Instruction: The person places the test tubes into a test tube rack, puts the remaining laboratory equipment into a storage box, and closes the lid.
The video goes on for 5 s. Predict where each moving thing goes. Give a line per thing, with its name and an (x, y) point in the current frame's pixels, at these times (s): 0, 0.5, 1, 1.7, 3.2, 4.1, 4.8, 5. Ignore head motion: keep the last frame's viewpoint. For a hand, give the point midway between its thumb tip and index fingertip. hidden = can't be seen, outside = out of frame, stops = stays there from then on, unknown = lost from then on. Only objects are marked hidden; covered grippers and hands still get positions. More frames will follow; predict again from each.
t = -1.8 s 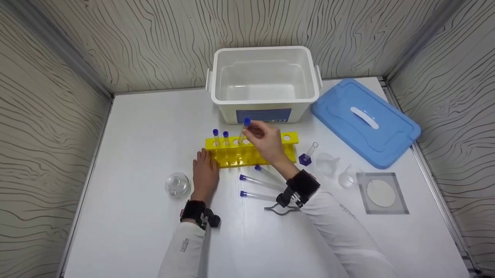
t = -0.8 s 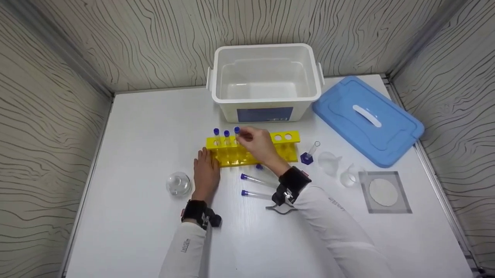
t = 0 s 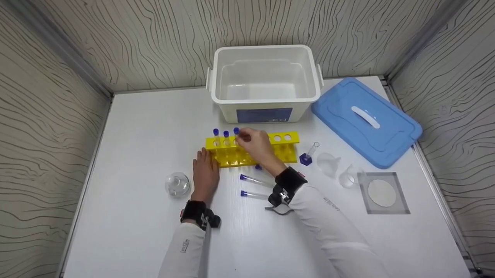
clear test tube with blue cap: (272, 176) (272, 176) (272, 176) (272, 176) (272, 176) (274, 176) (273, 160) (272, 153)
right hand: (242, 143) (246, 143) (256, 143) (270, 167) (272, 180) (272, 179) (268, 162) (270, 154)

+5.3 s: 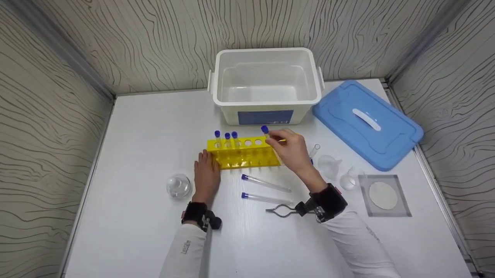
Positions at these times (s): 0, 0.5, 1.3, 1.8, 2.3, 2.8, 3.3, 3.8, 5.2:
clear test tube with blue cap: (272, 144) (264, 134) (252, 134) (249, 138) (249, 143) stops
right hand: (272, 144) (266, 131) (258, 134) (254, 138) (255, 142) (254, 144) (254, 145) (255, 147) (254, 179)

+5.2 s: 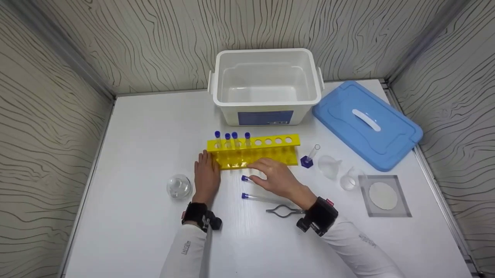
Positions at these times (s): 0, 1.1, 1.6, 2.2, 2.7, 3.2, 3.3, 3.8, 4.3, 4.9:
clear test tube with blue cap: (265, 185) (265, 185) (266, 185) (265, 185) (265, 181) (263, 174) (263, 172) (268, 151) (267, 138) (263, 136)
right hand: (254, 179) (258, 188) (259, 187) (260, 187) (259, 182) (257, 174) (258, 172) (266, 152) (272, 139) (270, 137)

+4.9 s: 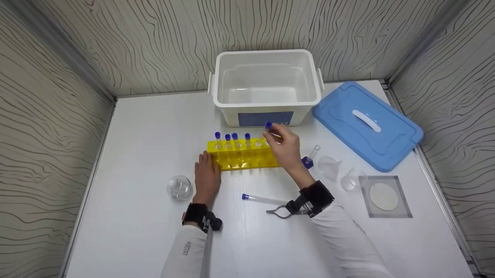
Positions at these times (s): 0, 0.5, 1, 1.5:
clear test tube with blue cap: (263, 137) (260, 142) (258, 144) (258, 146)
right hand: (270, 138) (265, 142) (264, 144) (264, 146)

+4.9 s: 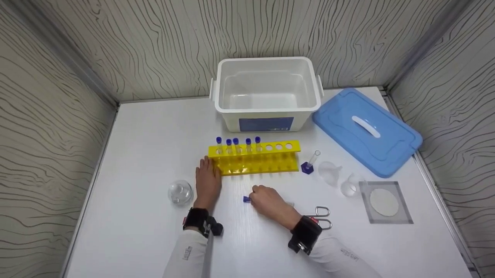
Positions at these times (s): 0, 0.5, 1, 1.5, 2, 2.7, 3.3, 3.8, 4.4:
clear test tube with blue cap: (268, 202) (267, 192) (269, 172) (271, 155) (273, 141) (271, 144) (270, 148) stops
right hand: (259, 205) (257, 194) (262, 172) (269, 152) (279, 139) (277, 142) (277, 147) (277, 149) (286, 149)

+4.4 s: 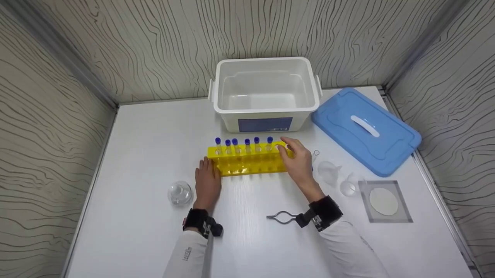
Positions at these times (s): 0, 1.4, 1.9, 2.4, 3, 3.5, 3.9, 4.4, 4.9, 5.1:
clear test tube with blue cap: (237, 153) (237, 153) (234, 151) (233, 150) (233, 150) (226, 150) (215, 149) (200, 149) (187, 152) (182, 153)
clear test tube with blue cap: (248, 153) (248, 153) (245, 151) (244, 151) (244, 151) (235, 150) (226, 149) (210, 150) (197, 152) (192, 153)
clear test tube with blue cap: (258, 151) (258, 151) (255, 150) (253, 150) (253, 150) (245, 150) (235, 149) (219, 149) (207, 151) (201, 152)
clear test tube with blue cap: (268, 151) (268, 151) (266, 150) (264, 150) (265, 150) (256, 150) (246, 149) (231, 149) (218, 151) (213, 152)
yellow test tube rack: (254, 158) (254, 158) (251, 158) (250, 157) (249, 157) (241, 157) (231, 156) (217, 156) (205, 159) (200, 160)
right hand: (285, 149) (296, 167) (292, 170) (293, 168) (296, 159) (288, 160) (279, 160) (264, 161) (252, 162) (248, 163)

